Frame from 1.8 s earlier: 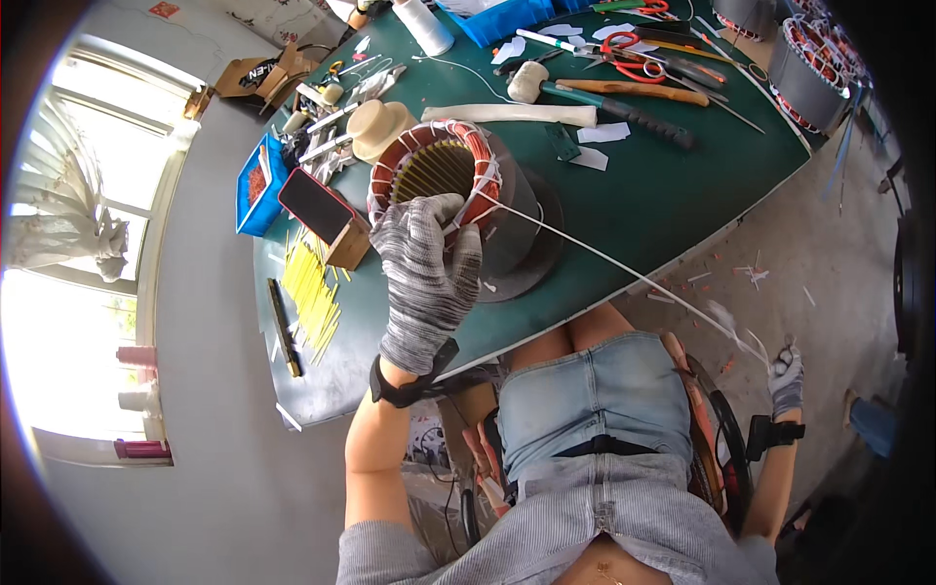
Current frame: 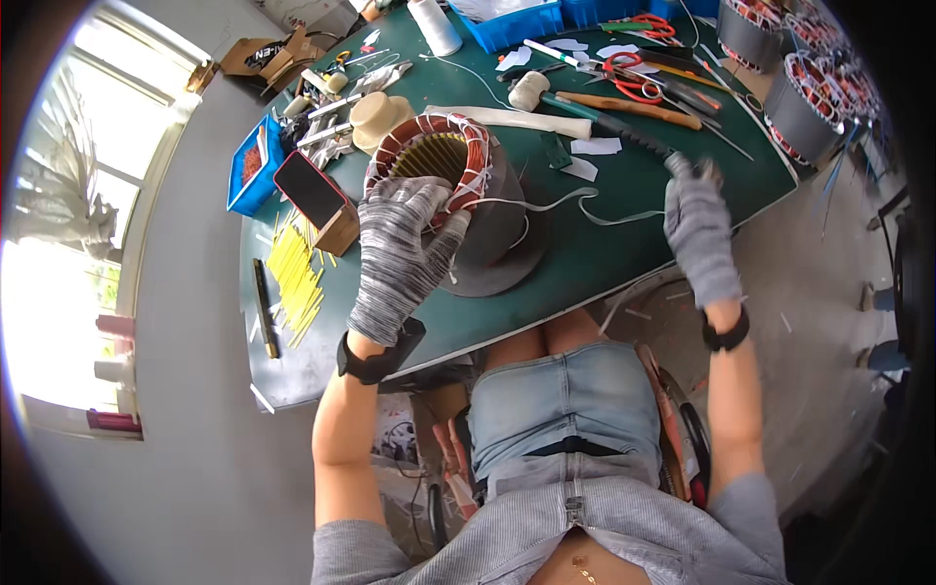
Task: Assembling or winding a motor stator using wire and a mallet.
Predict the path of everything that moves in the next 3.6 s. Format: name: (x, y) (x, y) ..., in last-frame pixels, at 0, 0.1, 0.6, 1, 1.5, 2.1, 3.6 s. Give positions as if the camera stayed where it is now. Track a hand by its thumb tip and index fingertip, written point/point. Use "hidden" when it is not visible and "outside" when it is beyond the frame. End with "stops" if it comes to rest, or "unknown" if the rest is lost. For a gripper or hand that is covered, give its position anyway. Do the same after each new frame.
white lacing cord: (582, 202) (539, 240) (627, 222) (510, 290) (532, 272) (524, 303) (519, 318)
metal lacing needle: hidden hidden (490, 213) (468, 226) (484, 220) (525, 195) (522, 236)
right hand: (661, 184)/(652, 165) (607, 208)/(595, 189) (489, 233)/(493, 209) (495, 257)/(473, 246) (523, 211)/(505, 223) (546, 196)/(534, 188) (553, 246)/(562, 230)

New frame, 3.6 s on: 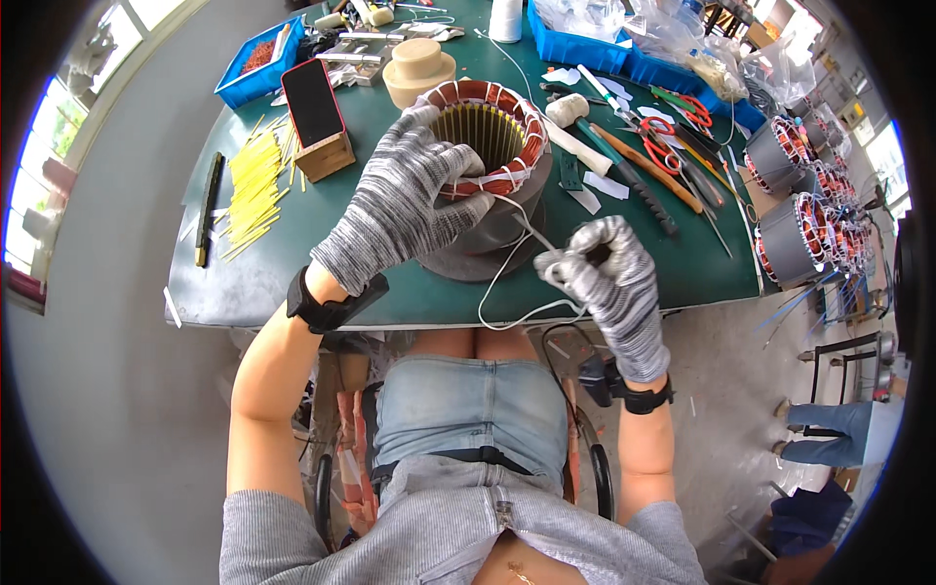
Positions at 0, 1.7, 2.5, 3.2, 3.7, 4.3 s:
copper-wound motor stator: (478, 149) (470, 144) (464, 127) (473, 152) (474, 150) (475, 144)
white lacing cord: (494, 314) (521, 262) (496, 334) (562, 268) (547, 290) (540, 314)
metal lacing needle: (537, 237) hidden hidden hidden (514, 193) (471, 188)
right hand: (564, 258)/(578, 247) (561, 282)/(567, 256) (533, 209)/(517, 215) (659, 241)/(654, 220) (535, 199)/(543, 191) (494, 199)/(496, 174)

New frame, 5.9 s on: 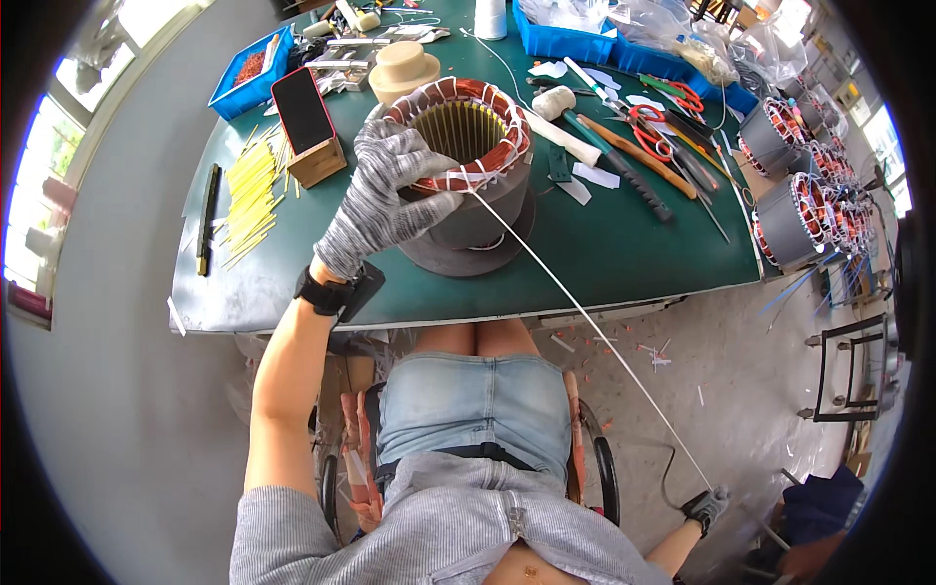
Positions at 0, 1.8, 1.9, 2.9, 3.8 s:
white lacing cord: (592, 329) (492, 307) (495, 309) (455, 210) (508, 246)
left hand: (448, 203)/(449, 173) (434, 190)/(446, 161) (439, 191)/(451, 161) (430, 211)/(437, 182) (469, 233)/(465, 185)
right hand: (709, 477)/(717, 461) (674, 312)/(667, 310) (672, 317)/(665, 316) (450, 301)/(437, 294) (655, 136)/(657, 135)

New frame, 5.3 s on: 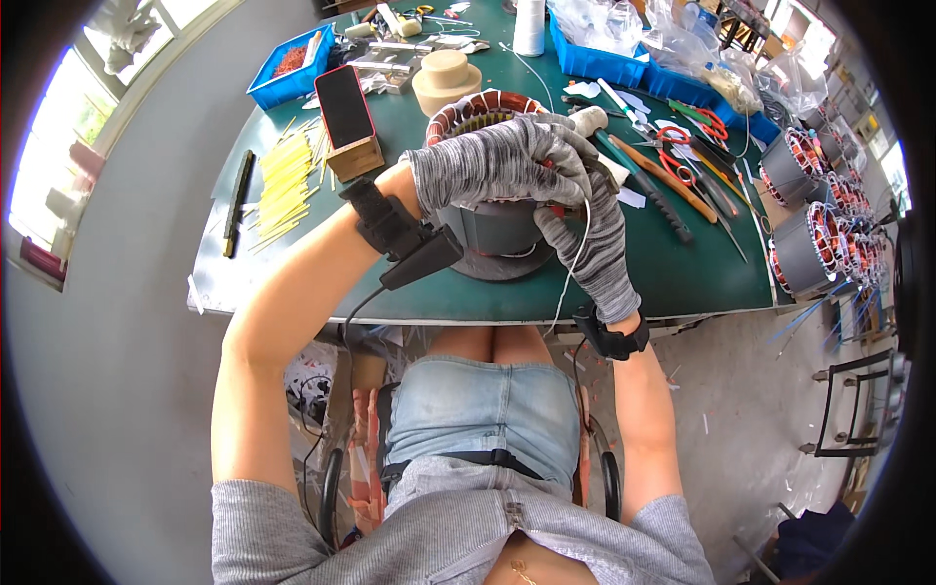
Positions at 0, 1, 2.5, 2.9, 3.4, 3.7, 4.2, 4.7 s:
white lacing cord: (578, 256) (572, 235) hidden hidden hidden hidden hidden hidden
small red-tipped lighter: (559, 209) (554, 206) (595, 257) (590, 279) (598, 278) (602, 277) (609, 277) (597, 181)
left hand: (572, 202)/(572, 201) (526, 169)/(546, 162) unknown
right hand: (537, 209)/(563, 154) (530, 210)/(557, 163) (592, 257)/(601, 245) (587, 289)/(602, 267) (579, 360)/(593, 332) (598, 317)/(607, 310) (605, 297)/(616, 294) (598, 207)/(596, 206)

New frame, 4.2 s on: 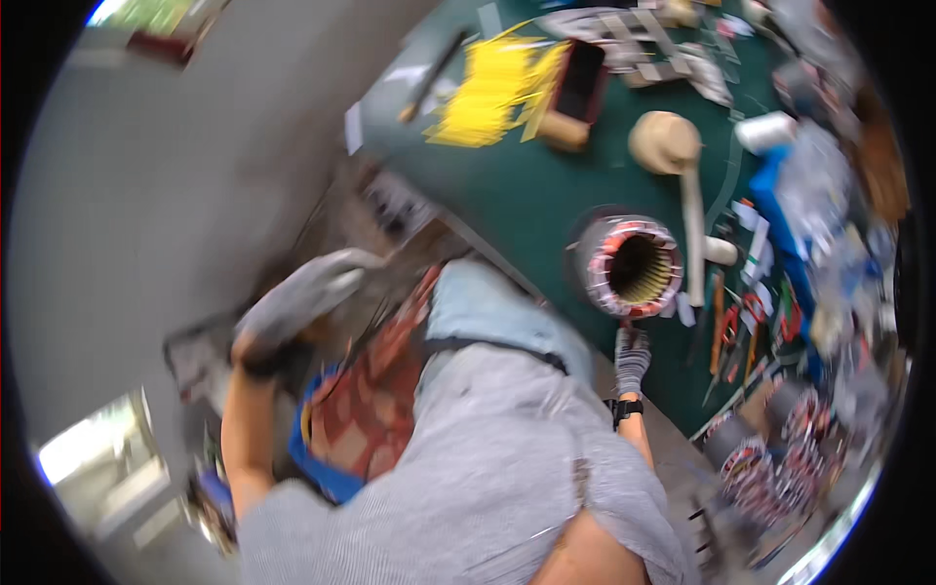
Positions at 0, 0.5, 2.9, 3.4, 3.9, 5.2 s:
copper-wound motor stator: (632, 266) (632, 266) (615, 257) (618, 264) (627, 263) (613, 257)
white mallet with teal handle: (708, 290) (708, 290) (704, 268) (684, 331) (658, 307) (812, 264)
small red-tipped lighter: (627, 328) (671, 284) (656, 250) hidden hidden hidden
left hand: (358, 303)/(373, 288) (476, 160)/(489, 132) (587, 247)/(586, 200) (590, 264)/(602, 253) (589, 263)/(586, 259) (583, 250)/(581, 239)
right hand: (618, 328)/(626, 330) (659, 289)/(660, 285) (690, 322)/(709, 301) (695, 393)/(693, 377) (735, 386)/(725, 369) (771, 347)/(773, 316)

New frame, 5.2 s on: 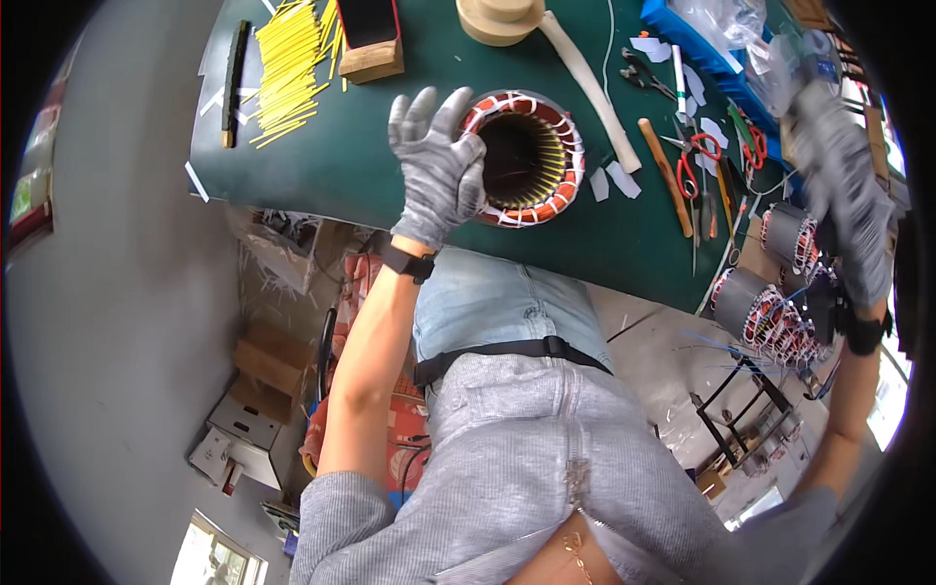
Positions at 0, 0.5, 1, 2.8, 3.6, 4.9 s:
copper-wound motor stator: (519, 158) (536, 155) (530, 155) (541, 168) (538, 160) (520, 166)
white mallet with teal handle: (812, 102) (691, 111) (595, 200) (578, 240) (631, 150) (616, 139)
left hand: (481, 162)/(476, 150) (497, 146)/(503, 133) (494, 157)/(491, 151) (497, 151)/(509, 139) (502, 169)/(500, 159) (485, 167)/(479, 154)
right hand: (779, 226)/(771, 182) (757, 220)/(768, 184) (704, 283)/(701, 260) (732, 250)/(743, 217) (757, 222)/(768, 177) (738, 256)/(731, 212)

